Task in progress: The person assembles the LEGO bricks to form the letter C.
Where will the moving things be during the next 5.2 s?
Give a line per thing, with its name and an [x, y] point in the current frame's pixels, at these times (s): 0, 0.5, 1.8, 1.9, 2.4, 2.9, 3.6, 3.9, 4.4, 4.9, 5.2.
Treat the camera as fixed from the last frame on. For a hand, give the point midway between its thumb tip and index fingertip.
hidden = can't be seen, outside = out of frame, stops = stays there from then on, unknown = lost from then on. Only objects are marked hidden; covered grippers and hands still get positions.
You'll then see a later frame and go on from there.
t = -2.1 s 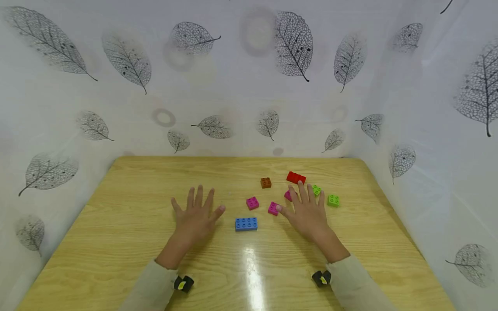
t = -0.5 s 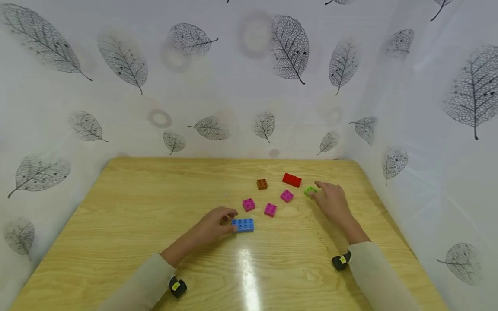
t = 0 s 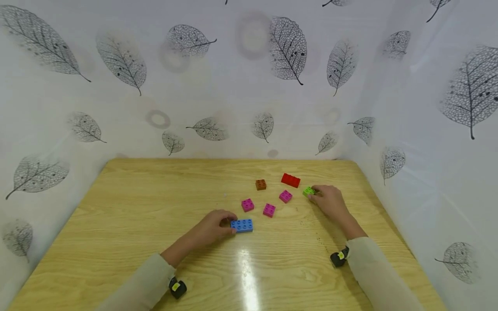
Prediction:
long blue LEGO brick: [242, 225] [241, 226] [248, 233] [249, 234] [254, 236] [257, 237] stops
small green LEGO brick: [309, 192] [309, 192] [297, 218] [295, 220] [286, 227] [279, 231] [275, 234] stops
left hand: [237, 226] [237, 226] [243, 233] [244, 234] [249, 237] [253, 237] [256, 237] stops
right hand: [310, 192] [310, 193] [298, 217] [296, 220] [287, 227] [280, 231] [273, 234] stops

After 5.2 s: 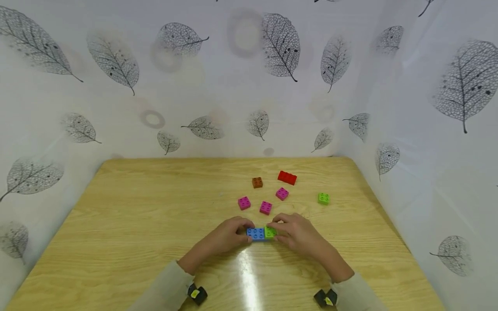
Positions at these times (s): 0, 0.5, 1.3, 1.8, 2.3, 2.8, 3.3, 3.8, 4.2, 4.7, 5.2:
small pink LEGO brick: [244, 203] [244, 203] [244, 203] [244, 203] [244, 203] [244, 202] [245, 203] [244, 206] [245, 218] [246, 227] [247, 232]
left hand: [254, 235] [254, 235] [254, 235] [253, 231] [245, 198] [246, 201] [246, 204] [245, 207] [247, 218] [248, 228] [249, 232]

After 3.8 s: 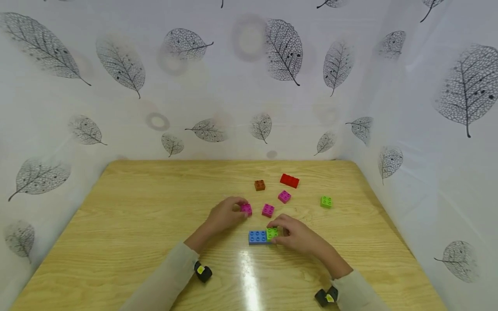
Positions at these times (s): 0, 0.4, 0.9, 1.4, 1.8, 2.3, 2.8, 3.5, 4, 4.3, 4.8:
small pink LEGO brick: [246, 209] [247, 221] [248, 229] [249, 234] stops
left hand: [248, 210] [249, 220] [251, 231] [252, 234] [252, 235] [252, 235] [253, 225] [263, 207] [268, 208] stops

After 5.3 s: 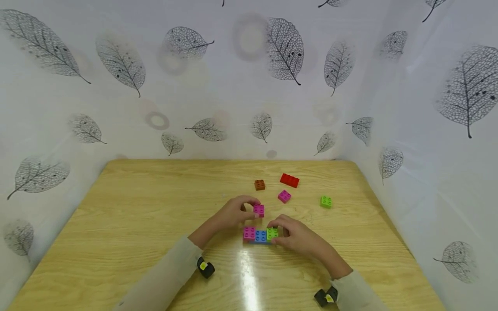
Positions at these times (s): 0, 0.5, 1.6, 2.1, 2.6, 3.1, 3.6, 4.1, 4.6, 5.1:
small pink LEGO brick: [258, 210] [254, 222] [250, 229] stops
left hand: [259, 211] [255, 223] [252, 232] [252, 229] [252, 205] [254, 187] [259, 185] [261, 184] [260, 186] [257, 191]

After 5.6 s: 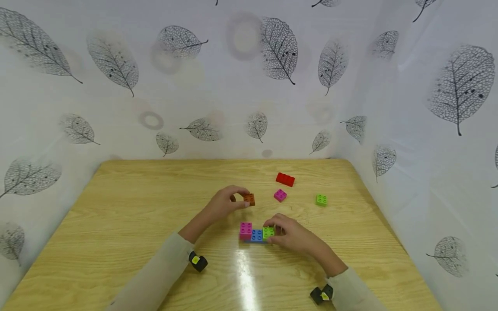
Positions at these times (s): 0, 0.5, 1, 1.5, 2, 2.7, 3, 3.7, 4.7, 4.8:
small brown LEGO brick: [249, 200] [244, 210] [244, 221] [245, 224] stops
left hand: [249, 199] [244, 210] [244, 222] [246, 226] [247, 226] [248, 227] [248, 223] [265, 197] [279, 192] [279, 192]

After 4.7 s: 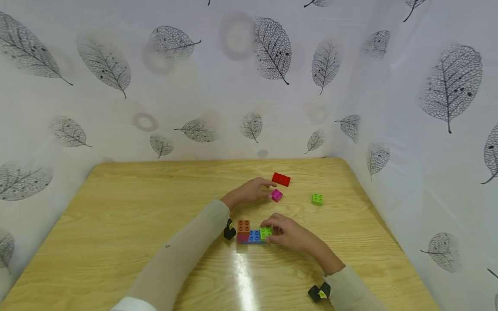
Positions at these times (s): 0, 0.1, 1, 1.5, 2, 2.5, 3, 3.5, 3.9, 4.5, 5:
small pink LEGO brick: [276, 195] [276, 195] [274, 198] [266, 196] [259, 197] [249, 197] [242, 203] [243, 218] [243, 223] stops
left hand: [275, 191] [275, 192] [273, 197] [268, 196] [260, 198] [250, 197] [243, 205] [243, 220] [244, 224] stops

